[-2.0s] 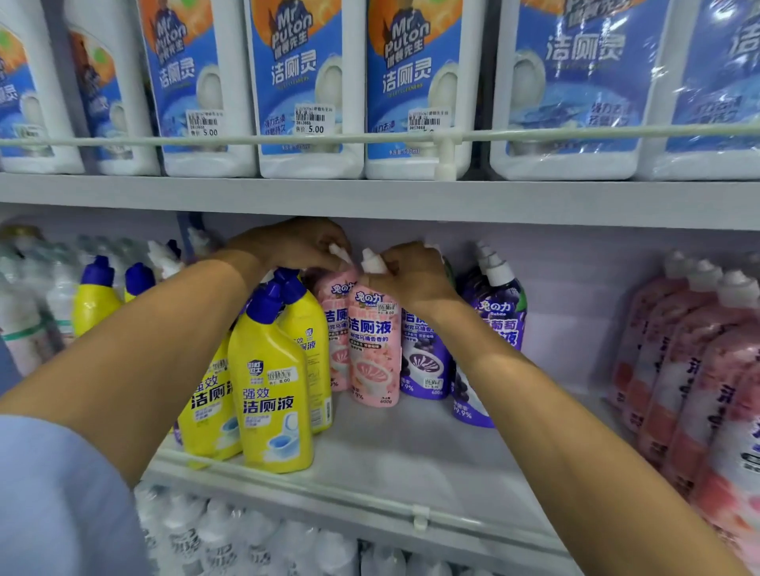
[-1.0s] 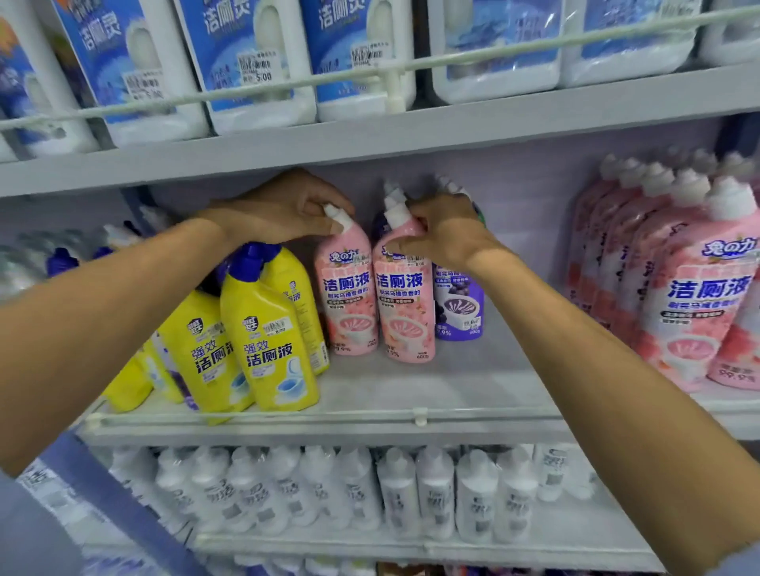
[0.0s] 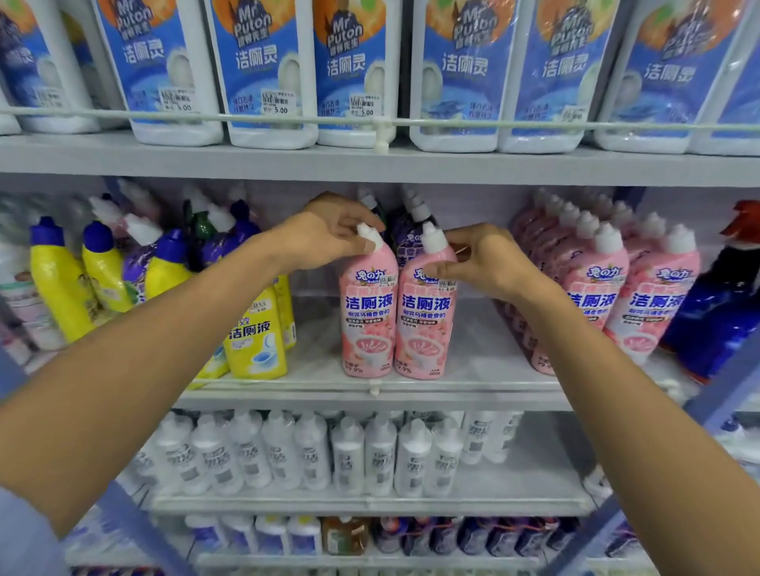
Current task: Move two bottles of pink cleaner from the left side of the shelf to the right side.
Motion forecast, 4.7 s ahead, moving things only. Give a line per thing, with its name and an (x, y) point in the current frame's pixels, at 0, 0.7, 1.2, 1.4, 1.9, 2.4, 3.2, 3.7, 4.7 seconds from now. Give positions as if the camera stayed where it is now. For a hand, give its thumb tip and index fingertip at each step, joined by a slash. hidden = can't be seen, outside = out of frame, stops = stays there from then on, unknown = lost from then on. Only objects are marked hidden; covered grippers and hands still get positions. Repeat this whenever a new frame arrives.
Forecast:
pink cleaner bottle: (425, 310) (480, 287) (571, 277) (588, 261) (557, 267) (530, 279) (500, 240) (500, 228) (500, 228)
pink cleaner bottle: (368, 308) (386, 311) (451, 311) (449, 311) (419, 307) stops
left hand: (370, 250)/(379, 229) (391, 333)/(382, 301) (452, 350)/(443, 316) (449, 352)/(439, 320) (422, 349)/(413, 317) (420, 349)/(414, 318) stops
right hand: (426, 274)/(429, 254) (436, 319)/(451, 299) (505, 330)/(521, 311) (490, 350)/(523, 330) (476, 341)/(508, 322) (469, 346)/(507, 335) (463, 297)/(487, 293) (465, 289)/(486, 284) (468, 294)/(485, 294)

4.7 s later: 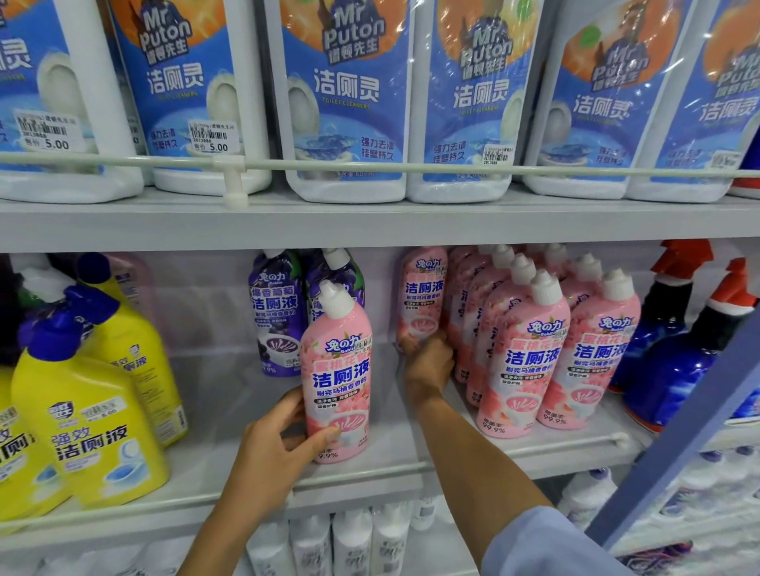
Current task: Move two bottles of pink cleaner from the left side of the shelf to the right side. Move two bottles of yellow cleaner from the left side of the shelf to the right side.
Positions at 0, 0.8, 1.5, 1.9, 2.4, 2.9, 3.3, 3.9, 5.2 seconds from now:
pink cleaner bottle: (422, 293) (415, 368) (415, 368) (415, 368) (415, 368) (415, 368) (415, 368) (415, 368) hidden
pink cleaner bottle: (336, 378) (338, 372) (339, 371) (339, 366) (378, 347) (430, 319) (428, 306) (428, 311) (425, 315)
left hand: (337, 438)/(328, 395) (339, 433)/(329, 392) (339, 436)/(330, 400) (319, 442)/(310, 411) (286, 451)/(267, 400) (281, 438)/(260, 382) (269, 438)/(254, 380) (284, 461)/(267, 406) outside
right hand: (403, 342)/(422, 340) (384, 403)/(400, 380) (327, 420)/(375, 350) (305, 409)/(369, 342) (350, 380)/(405, 332) (405, 347)/(443, 325) (406, 336)/(441, 318) (402, 381)/(420, 358) (136, 451)/(155, 385)

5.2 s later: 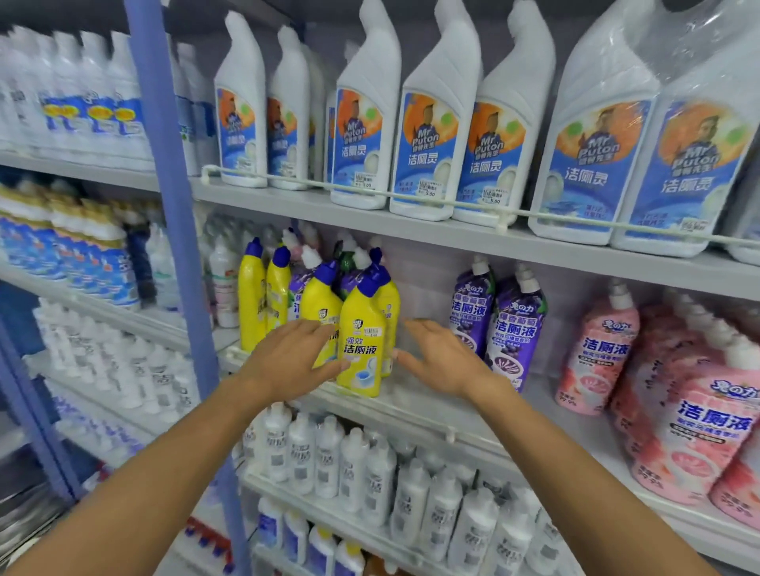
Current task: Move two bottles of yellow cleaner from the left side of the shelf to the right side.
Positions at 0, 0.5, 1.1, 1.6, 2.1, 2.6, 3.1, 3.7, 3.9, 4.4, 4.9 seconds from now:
yellow cleaner bottle with blue cap: (361, 336) (357, 335) (372, 339) (417, 334) (427, 328) (426, 326) (427, 326) (424, 323) (418, 324) (397, 317) (397, 317)
yellow cleaner bottle with blue cap: (321, 309) (314, 324) (327, 326) (374, 330) (390, 323) (393, 322) (394, 320) (390, 317) (387, 317) (393, 292) (393, 292)
purple cleaner bottle: (302, 291) (302, 291) (302, 291) (302, 291) (302, 291) (302, 291) (302, 291) (302, 291) (302, 291) (302, 291) (301, 310)
purple cleaner bottle: (353, 280) (353, 280) (353, 280) (353, 280) (353, 280) (353, 280) (353, 280) (353, 280) (353, 280) (353, 280) (346, 310)
left hand: (352, 364)/(335, 328) (325, 312)/(308, 293) (338, 315)/(324, 303) (385, 316)/(373, 300) (398, 308)/(383, 291) (403, 304)/(389, 294) (404, 306)/(392, 293) (392, 327)/(380, 314) (384, 349)/(371, 329) (353, 359)/(339, 334) (318, 292)/(293, 283)
right hand: (393, 353)/(402, 326) (362, 330)/(380, 312) (381, 334)/(395, 320) (424, 327)/(438, 314) (435, 323)/(451, 306) (434, 321)/(451, 306) (435, 322)/(452, 311) (436, 332)/(458, 321) (433, 345)/(456, 330) (379, 356)/(399, 322) (343, 274)/(362, 244)

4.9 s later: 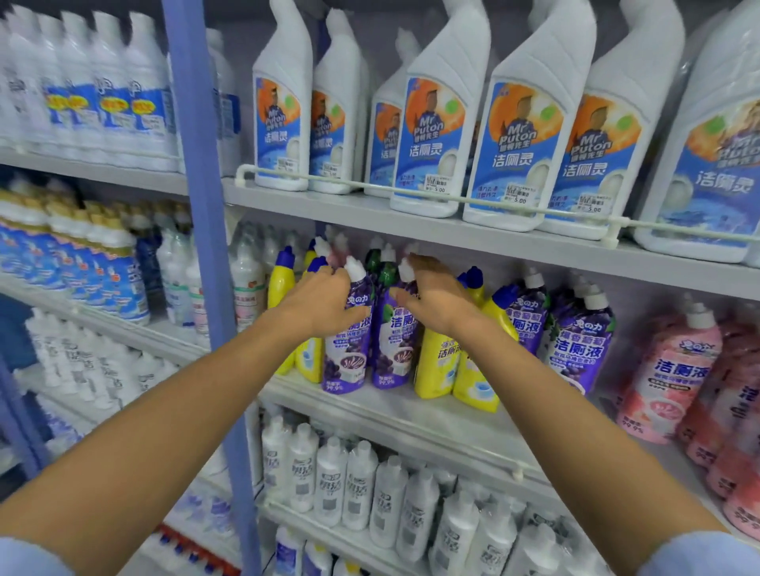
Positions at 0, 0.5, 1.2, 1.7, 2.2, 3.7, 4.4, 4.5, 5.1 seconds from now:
purple cleaner bottle: (349, 330) (352, 327) (383, 342) (492, 369) (541, 377) (515, 347) (523, 345) (523, 345) (520, 340)
purple cleaner bottle: (398, 329) (399, 326) (438, 345) (561, 390) (606, 396) (584, 376) (578, 369) stops
left hand: (367, 310)/(337, 299) (358, 307)/(340, 294) (387, 325)/(387, 304) (494, 350)/(492, 323) (548, 364)/(552, 335) (527, 340)/(519, 309) (534, 331)/(522, 306) stops
right hand: (393, 289)/(411, 255) (402, 276)/(411, 262) (443, 330)/(462, 321) (555, 370)/(579, 357) (607, 390)/(628, 365) (578, 398)/(598, 384) (572, 384)/(590, 371) stops

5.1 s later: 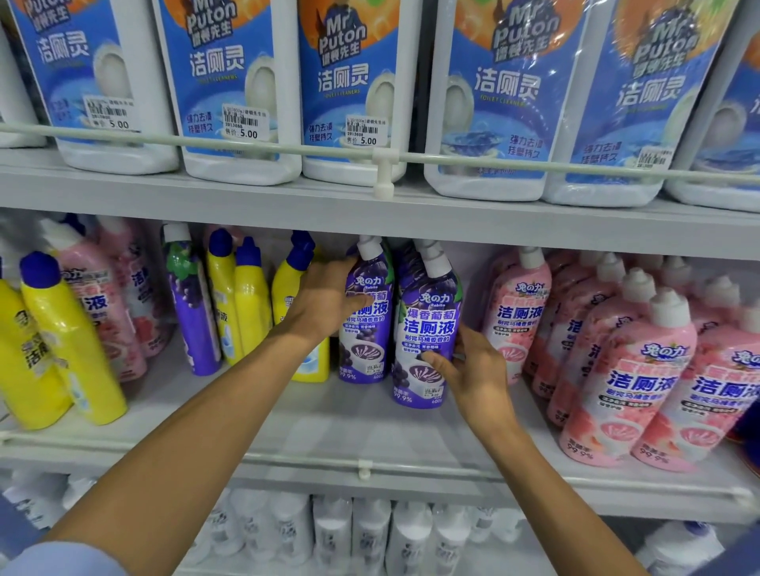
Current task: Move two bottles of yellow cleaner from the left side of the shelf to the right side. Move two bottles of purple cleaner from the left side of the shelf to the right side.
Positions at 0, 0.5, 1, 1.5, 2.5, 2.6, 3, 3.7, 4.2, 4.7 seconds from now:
yellow cleaner bottle with blue cap: (297, 311) (297, 311) (297, 311) (297, 311) (297, 311) (297, 311) (297, 311) (286, 318) (272, 323) (266, 312)
yellow cleaner bottle with blue cap: (252, 306) (252, 306) (252, 306) (252, 306) (252, 306) (252, 306) (252, 306) (237, 322) (232, 320) (229, 314)
left hand: (372, 299)/(363, 269) (373, 299)/(358, 278) (367, 324)/(349, 280) (280, 520)/(271, 449) (137, 399)/(132, 347) (139, 384)/(130, 335) (165, 306)/(156, 262) (265, 296)/(252, 246) (265, 295)/(250, 259) (257, 283)/(242, 248)
right hand: (421, 352)/(439, 331) (421, 354)/(439, 334) (429, 365)/(450, 357) (336, 493)/(378, 418) (176, 365)/(214, 304) (177, 349)/(208, 294) (258, 299)/(292, 260) (289, 302)/(314, 284) (281, 299)/(308, 289) (279, 286)/(306, 271)

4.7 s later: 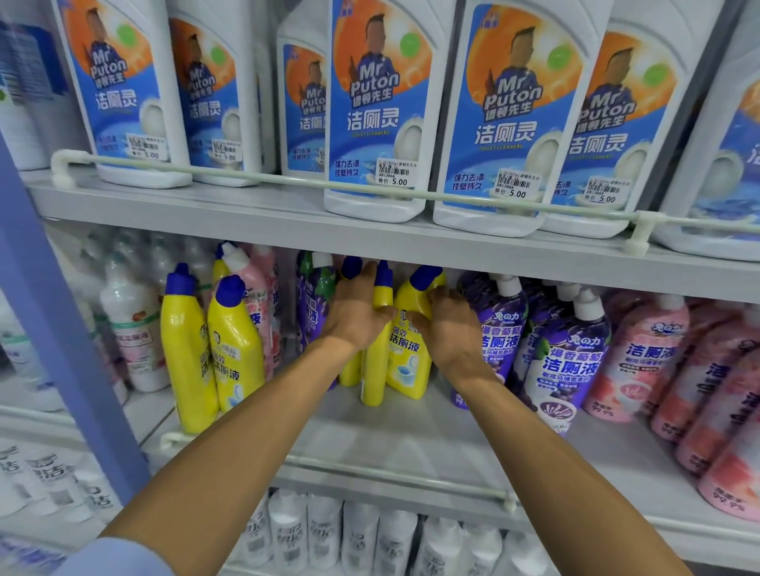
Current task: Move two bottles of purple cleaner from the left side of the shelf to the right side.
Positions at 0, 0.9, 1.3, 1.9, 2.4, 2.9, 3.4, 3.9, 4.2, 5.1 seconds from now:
yellow cleaner bottle with blue cap: (410, 337) (383, 333) stops
yellow cleaner bottle with blue cap: (378, 337) (351, 343) stops
pink cleaner bottle: (267, 297) (267, 297) (267, 297) (267, 297) (267, 297) (265, 289) (270, 295) (286, 357) (284, 358) (326, 367)
pink cleaner bottle: (253, 303) (253, 303) (253, 303) (253, 303) (253, 303) (235, 288) (227, 291) (243, 295) (263, 310) (274, 321)
left hand: (395, 308)/(379, 274) (366, 362)/(346, 345) (291, 407)/(268, 386) (207, 296)/(161, 309) (233, 250)/(205, 267) (245, 260)/(236, 256) (234, 259)/(228, 255) (251, 259)/(247, 255) (265, 263)/(260, 262) (280, 269)/(288, 266)
right hand: (411, 312)/(433, 298) (381, 337)/(399, 321) (301, 394)/(327, 361) (252, 303)/(268, 292) (256, 251)/(268, 254) (251, 242)/(262, 239) (274, 255)/(280, 255) (301, 292)/(302, 269) (293, 293)/(301, 278) (331, 302)/(342, 296)

